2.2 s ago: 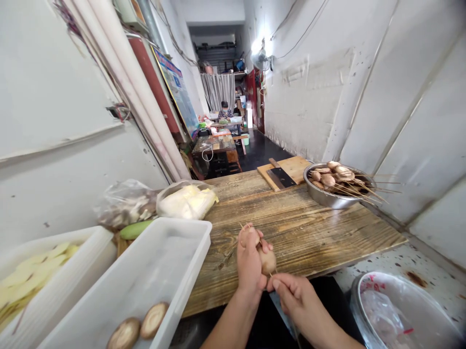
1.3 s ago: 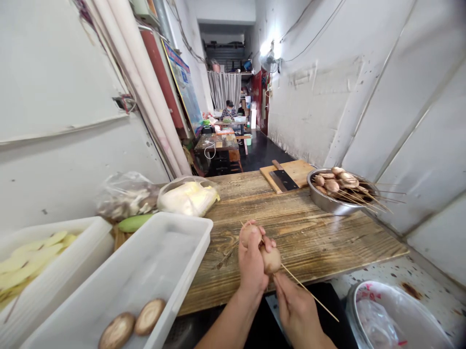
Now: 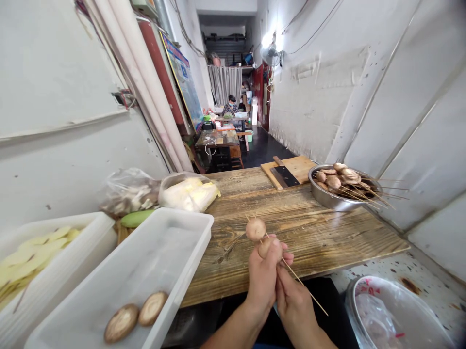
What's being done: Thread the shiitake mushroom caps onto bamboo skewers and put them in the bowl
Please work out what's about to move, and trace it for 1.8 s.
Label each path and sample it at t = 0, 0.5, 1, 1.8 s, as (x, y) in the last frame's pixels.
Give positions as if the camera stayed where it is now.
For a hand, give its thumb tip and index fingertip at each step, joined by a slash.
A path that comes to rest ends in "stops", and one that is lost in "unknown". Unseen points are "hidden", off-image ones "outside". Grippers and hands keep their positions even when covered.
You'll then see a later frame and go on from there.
skewered pair of shiitake caps: (261, 240) (261, 243) (254, 234) (351, 151)
left hand: (277, 240)/(277, 237) (276, 239)/(277, 238) (266, 230)/(273, 238) (274, 254)/(269, 247)
right hand: (277, 278)/(267, 266) (279, 277)/(267, 268) (287, 271)/(282, 258) (376, 169)/(374, 175)

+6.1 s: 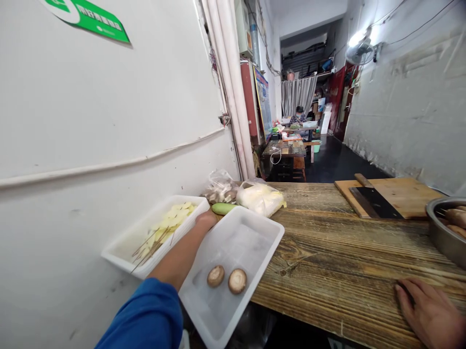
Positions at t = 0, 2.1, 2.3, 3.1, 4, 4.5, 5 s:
shiitake mushroom cap: (216, 276) (216, 276) (216, 276) (216, 276) (216, 272) (228, 255) (242, 237)
white plastic tray: (232, 267) (250, 275) (245, 275) (232, 268) (232, 275) stops
small bunch of bamboo skewers: hidden (213, 222) (216, 222) (219, 210) (392, 261) (403, 263) (407, 263)

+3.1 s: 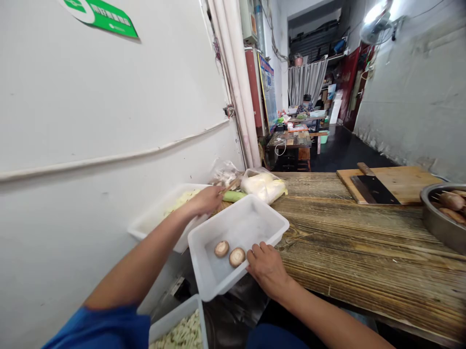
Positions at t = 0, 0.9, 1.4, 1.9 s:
shiitake mushroom cap: (221, 249) (224, 247) (245, 238) (284, 220)
small bunch of bamboo skewers: (224, 191) (381, 239) (393, 243) (396, 242)
left hand: (227, 197)/(229, 197) (229, 243)/(232, 230) unknown
right hand: (248, 265)/(251, 259) (386, 253)/(392, 263) (398, 252)/(406, 253) (401, 247)/(405, 241)

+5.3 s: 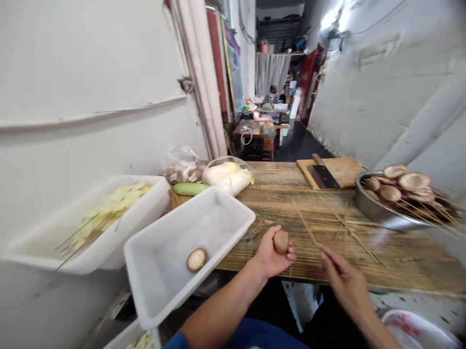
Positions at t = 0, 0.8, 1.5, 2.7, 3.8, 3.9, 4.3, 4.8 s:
shiitake mushroom cap: (281, 241) (295, 227) (295, 227) (299, 235) (309, 247) (306, 244) (301, 242) (299, 241)
bamboo skewer: (317, 244) (325, 279) (325, 281) (329, 285) (329, 282) (329, 282) (327, 278) (323, 280)
left hand: (279, 225)/(286, 233) (289, 215)/(299, 218) (291, 217)/(295, 216) (294, 223)/(302, 223) (303, 232)/(310, 232) (303, 233)/(310, 233) (294, 233)/(302, 226) (291, 230)/(299, 226)
right hand: (324, 257)/(316, 244) (344, 320)/(328, 289) (341, 320)/(327, 290) (347, 324)/(333, 287) (333, 297)/(318, 271) (331, 289)/(315, 268) (327, 283)/(314, 263) (323, 280)/(310, 267)

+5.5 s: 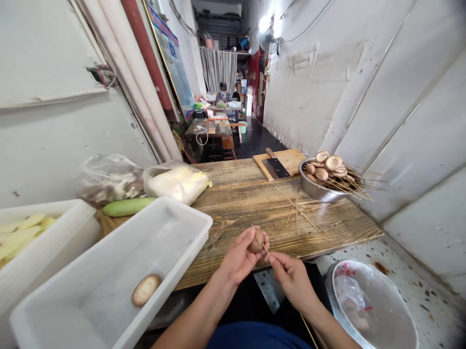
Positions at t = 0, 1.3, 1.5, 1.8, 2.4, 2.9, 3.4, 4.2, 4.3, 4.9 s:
shiitake mushroom cap: (256, 240) (259, 242) (258, 233) (247, 238) (246, 240) (262, 251) (259, 268) (261, 277) (267, 275) (261, 284)
shiitake mushroom cap: (146, 290) (146, 290) (146, 290) (148, 290) (141, 255) (246, 262) (236, 268) (239, 276) (235, 264) (234, 240)
bamboo skewer: (281, 274) (277, 266) (272, 248) (263, 253) (264, 260) (285, 276) (284, 283) (280, 288) (284, 286) (280, 292)
left hand: (256, 230)/(258, 228) (257, 234)/(260, 230) (229, 238)/(235, 221) (144, 296)/(167, 268) (146, 261)/(159, 245) (260, 247)/(262, 233) (258, 271)/(263, 244) (261, 276)/(264, 255) (243, 242)/(249, 235) (226, 220)/(238, 222)
right hand: (268, 257)/(264, 266) (270, 259)/(267, 256) (270, 257)/(266, 251) (263, 259)/(258, 254) (261, 260)/(253, 260) (281, 270)/(272, 276) (282, 284)/(276, 298) (278, 284)/(287, 307) (283, 284)/(294, 304) (278, 289)/(284, 312)

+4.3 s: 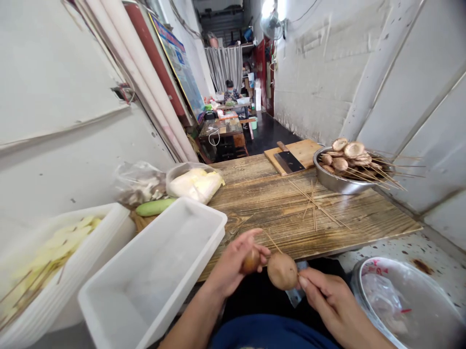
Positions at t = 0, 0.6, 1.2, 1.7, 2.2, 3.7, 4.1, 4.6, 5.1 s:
shiitake mushroom cap: (282, 271) (277, 280) (277, 279) (278, 277) (268, 264) (267, 258) (266, 260) (271, 241) (261, 238)
shiitake mushroom cap: (250, 260) (249, 236) (251, 237) (259, 242) (256, 238) (250, 226) (254, 232) (264, 216) (254, 215)
bamboo skewer: (301, 283) (297, 289) (299, 288) (299, 288) (289, 278) (284, 270) (283, 271) (288, 265) (274, 259)
left hand: (256, 238)/(263, 231) (239, 217)/(251, 218) (241, 218)/(253, 221) (254, 221)/(265, 227) (243, 218)/(260, 222) (244, 213)/(251, 212) (248, 217)/(257, 218) (249, 222)/(272, 220) (257, 226)/(264, 225)
right hand: (300, 281)/(312, 303) (295, 286)/(303, 310) (294, 284)/(300, 307) (295, 285)/(299, 307) (284, 270)/(292, 290) (284, 272)/(279, 286) (282, 274)/(279, 288) (286, 255)/(282, 268) (291, 239)/(296, 250)

